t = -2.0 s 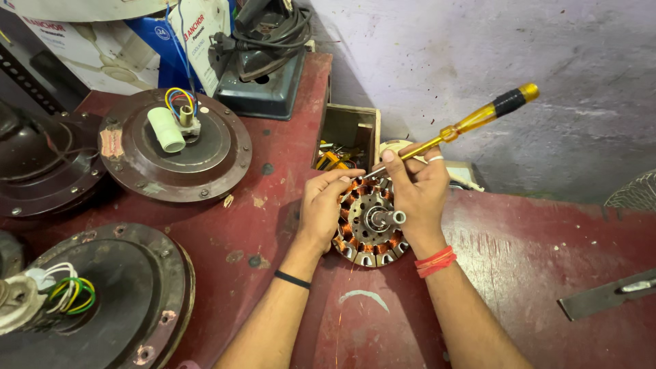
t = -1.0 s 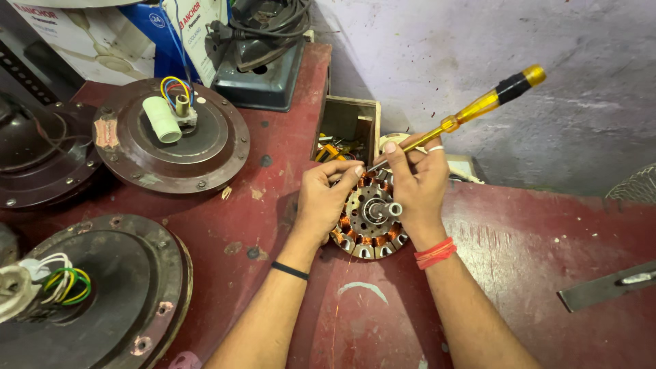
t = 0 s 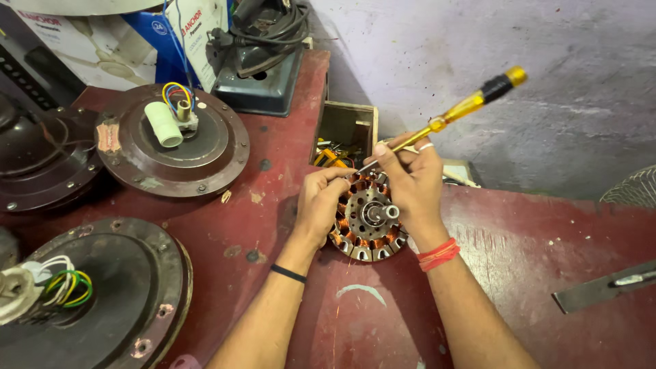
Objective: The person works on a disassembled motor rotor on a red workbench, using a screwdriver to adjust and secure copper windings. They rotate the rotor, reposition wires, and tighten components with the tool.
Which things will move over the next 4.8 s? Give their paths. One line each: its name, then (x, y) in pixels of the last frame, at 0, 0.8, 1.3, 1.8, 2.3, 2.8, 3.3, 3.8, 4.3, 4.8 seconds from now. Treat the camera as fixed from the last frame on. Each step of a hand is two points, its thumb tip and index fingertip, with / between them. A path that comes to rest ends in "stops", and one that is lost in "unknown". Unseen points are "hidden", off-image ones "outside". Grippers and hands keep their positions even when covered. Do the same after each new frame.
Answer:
yellow screwdriver with black tape: (438, 124) (436, 129) (460, 149) (485, 130) (484, 151) (461, 199) (460, 191) (460, 184) (463, 170) (458, 175)
motor rotor with copper windings: (368, 215) (369, 211) (357, 192) (364, 193) (363, 193) (361, 192) (362, 192) (360, 189) (355, 193) (354, 194)
left hand: (347, 180)/(360, 174) (356, 181)/(352, 182) (351, 162)/(351, 159) (365, 165)/(362, 158) (367, 166)/(363, 156) (363, 164)/(363, 157) (363, 163)/(363, 157) (355, 170)/(357, 154) (351, 170)/(353, 152) (347, 173)/(355, 149)
right hand: (383, 146)/(393, 144) (380, 152)/(389, 150) (387, 150)/(400, 148) (409, 137)/(417, 138) (403, 145)/(418, 145) (394, 158)/(412, 166) (391, 157)/(409, 162) (398, 152)/(410, 159) (394, 151)/(408, 156) (390, 153)/(403, 160)

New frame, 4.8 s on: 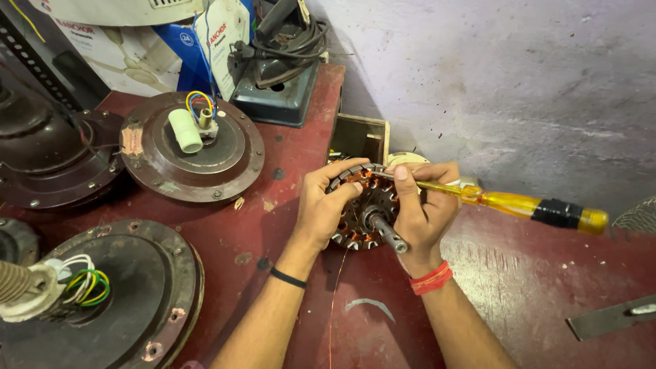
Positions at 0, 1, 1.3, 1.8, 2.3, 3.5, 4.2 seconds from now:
yellow screwdriver with black tape: (470, 194) (466, 195) (460, 192) (454, 198) (429, 217) (470, 188) (418, 145)
motor rotor with copper windings: (365, 208) (363, 207) (363, 206) (361, 212) (351, 203) stops
left hand: (359, 187)/(368, 164) (368, 179)/(366, 164) (366, 178)/(364, 165) (366, 179)/(361, 165) (348, 165)/(351, 155) (349, 176)/(364, 165) (346, 167)/(360, 165)
right hand: (402, 170)/(415, 177) (396, 170)/(412, 175) (392, 167)/(408, 174) (387, 168)/(402, 178) (371, 170)/(384, 179) (391, 162)/(405, 170) (388, 167)/(402, 171)

